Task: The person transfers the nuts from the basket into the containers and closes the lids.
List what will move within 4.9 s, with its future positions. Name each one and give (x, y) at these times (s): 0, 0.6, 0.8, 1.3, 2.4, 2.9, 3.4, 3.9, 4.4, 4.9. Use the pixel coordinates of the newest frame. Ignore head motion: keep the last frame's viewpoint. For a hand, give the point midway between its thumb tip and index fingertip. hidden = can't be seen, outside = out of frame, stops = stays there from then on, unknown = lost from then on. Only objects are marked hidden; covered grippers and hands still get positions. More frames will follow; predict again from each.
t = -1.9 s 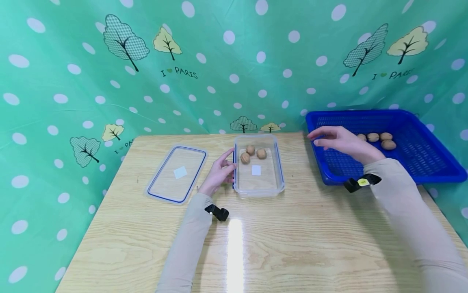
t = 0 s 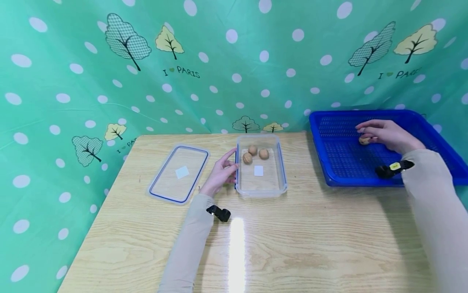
brown walnut: (364, 140) (364, 140) (364, 140) (363, 140) (352, 145) (345, 136) (339, 130) (333, 129) (319, 130) (303, 133)
right hand: (359, 127) (361, 128) (362, 128) (364, 132) (350, 143) (343, 134) (340, 128) (332, 127) (317, 128) (300, 131)

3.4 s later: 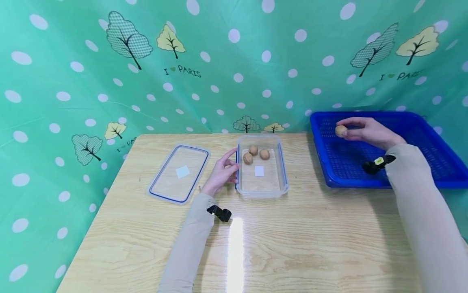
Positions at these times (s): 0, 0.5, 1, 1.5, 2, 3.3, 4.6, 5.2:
brown walnut: (341, 131) (335, 130) (320, 131) (304, 134) (292, 132) (261, 146) (257, 159) (257, 159)
right hand: (341, 129) (334, 128) (318, 129) (302, 132) (289, 130) (256, 143) (268, 144) (291, 142)

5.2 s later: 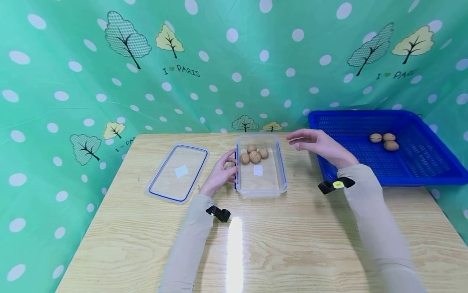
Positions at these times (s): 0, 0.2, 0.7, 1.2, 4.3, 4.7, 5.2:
brown walnut: (391, 146) (391, 146) (391, 146) hidden (383, 148) (371, 154) (368, 147)
right hand: (289, 141) (300, 139) (325, 132) (341, 128) (380, 145) (371, 152) (371, 145)

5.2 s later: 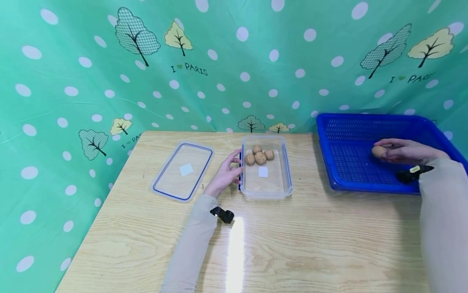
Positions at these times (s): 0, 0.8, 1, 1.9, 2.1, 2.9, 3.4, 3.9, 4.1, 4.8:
brown walnut: (379, 151) (370, 148) (366, 144) (346, 137) (340, 136) (305, 149) (286, 160) (256, 168) stops
right hand: (382, 150) (370, 145) (366, 142) (346, 135) (340, 135) (303, 148) (284, 158) (282, 154) (283, 156) (294, 152)

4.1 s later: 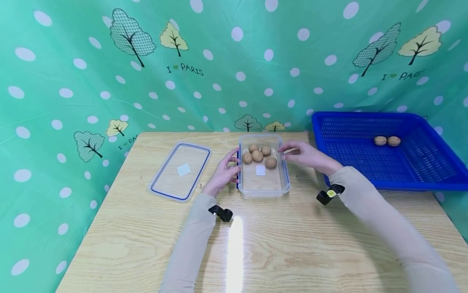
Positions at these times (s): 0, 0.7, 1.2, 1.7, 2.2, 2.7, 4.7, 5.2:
light brown walnut: (380, 141) (380, 141) (380, 141) (380, 141) hidden hidden hidden (361, 147)
right hand: (280, 154) (290, 150) (301, 141) (319, 135) (338, 130) (353, 127) unknown

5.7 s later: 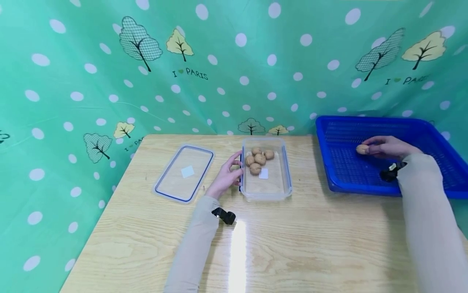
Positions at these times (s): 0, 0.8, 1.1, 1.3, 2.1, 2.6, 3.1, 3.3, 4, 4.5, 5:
light brown walnut: (363, 149) (360, 141) (359, 139) (356, 138) (342, 133) (330, 132) (310, 139) (303, 140) (279, 150) (271, 155) (262, 168)
right hand: (364, 149) (361, 138) (362, 136) (359, 136) (345, 131) (331, 130) (310, 137) (304, 138) (280, 148) (271, 153) (273, 153)

